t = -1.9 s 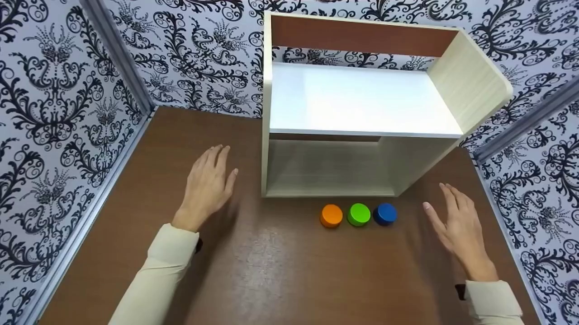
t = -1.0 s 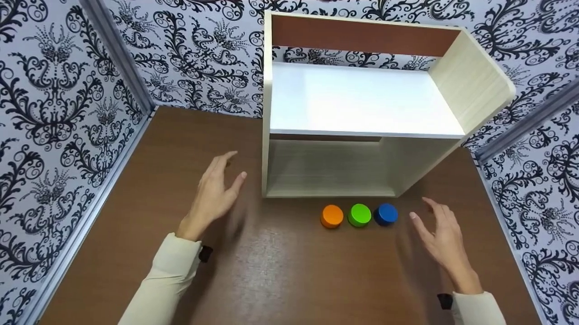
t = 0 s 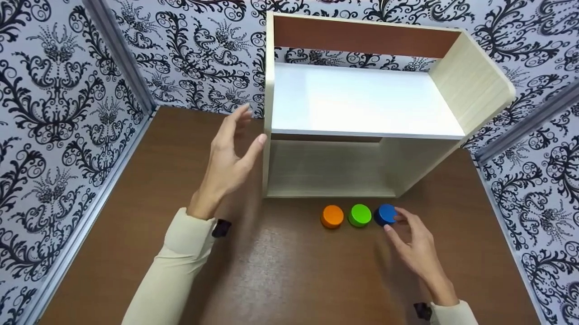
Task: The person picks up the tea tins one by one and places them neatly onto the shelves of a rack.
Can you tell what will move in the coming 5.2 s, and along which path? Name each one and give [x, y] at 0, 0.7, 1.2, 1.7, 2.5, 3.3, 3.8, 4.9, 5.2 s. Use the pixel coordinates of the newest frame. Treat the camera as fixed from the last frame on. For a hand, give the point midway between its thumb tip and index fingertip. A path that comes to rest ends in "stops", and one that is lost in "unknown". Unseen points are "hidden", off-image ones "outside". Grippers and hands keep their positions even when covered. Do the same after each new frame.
left hand: [258, 122] [267, 91] [275, 83] [276, 79] stops
right hand: [392, 222] [384, 223] [375, 225] [366, 227] [374, 218] [396, 207] [397, 209] [387, 216] [385, 216]

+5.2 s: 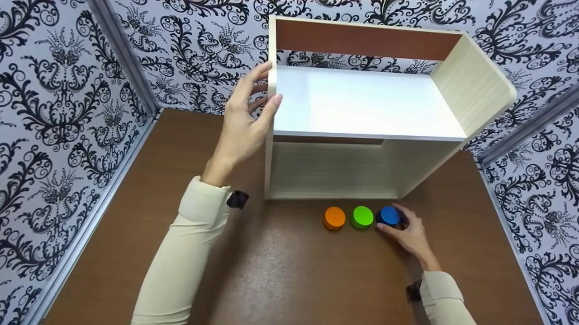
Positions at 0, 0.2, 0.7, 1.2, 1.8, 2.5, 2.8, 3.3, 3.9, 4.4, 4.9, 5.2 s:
blue tea tin: [388, 217] [388, 217] [389, 217] [392, 216] [396, 215] [397, 212] [395, 209] [395, 203] [391, 196] [388, 191] [381, 184] [378, 180]
right hand: [387, 218] [388, 218] [388, 218] [391, 216] [396, 214] [396, 212] [395, 210] [395, 204] [389, 197] [386, 193] [379, 186] [375, 182]

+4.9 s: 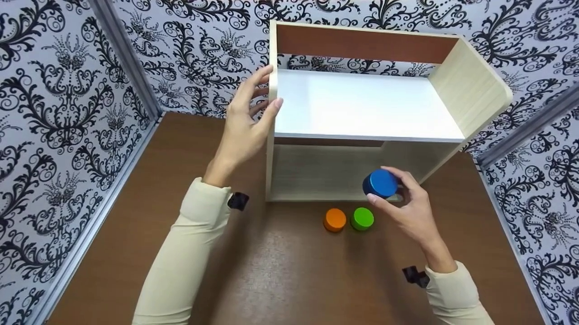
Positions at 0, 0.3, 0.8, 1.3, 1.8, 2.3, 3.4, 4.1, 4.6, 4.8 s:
blue tea tin: [380, 184] [377, 180] [372, 175] [366, 168] [354, 151] [341, 132] [310, 108] [301, 109] stops
right hand: [379, 186] [375, 182] [370, 176] [364, 171] [351, 153] [337, 132] [305, 109] [295, 109] stops

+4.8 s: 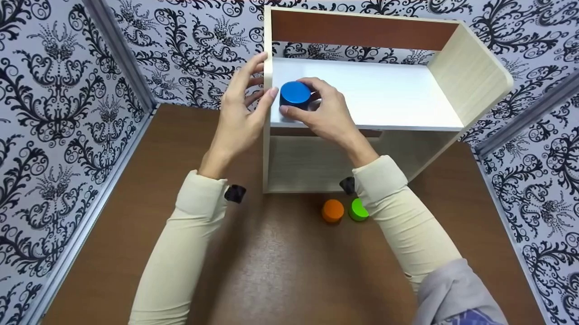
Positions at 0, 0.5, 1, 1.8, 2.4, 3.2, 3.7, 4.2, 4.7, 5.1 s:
right hand: [290, 97] [290, 99] [292, 98] [318, 130] [325, 165] [345, 196] [353, 202] [359, 205] stops

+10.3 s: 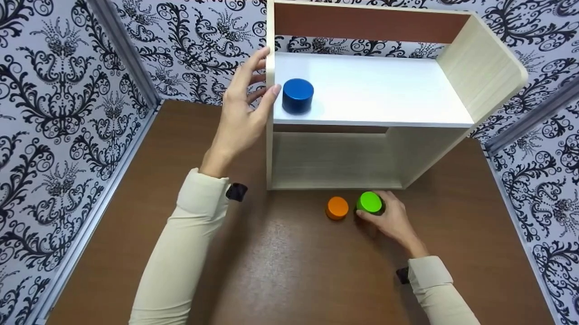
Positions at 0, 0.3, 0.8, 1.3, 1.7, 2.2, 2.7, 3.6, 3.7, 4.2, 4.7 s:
green tea tin: [369, 203] [370, 201] [367, 197] [365, 196] [364, 194] [364, 189] [362, 184] [367, 158] [369, 155] [375, 140] [379, 128]
right hand: [365, 206] [365, 203] [363, 201] [360, 200] [358, 199] [357, 195] [356, 189] [360, 164] [362, 161] [367, 146] [372, 132]

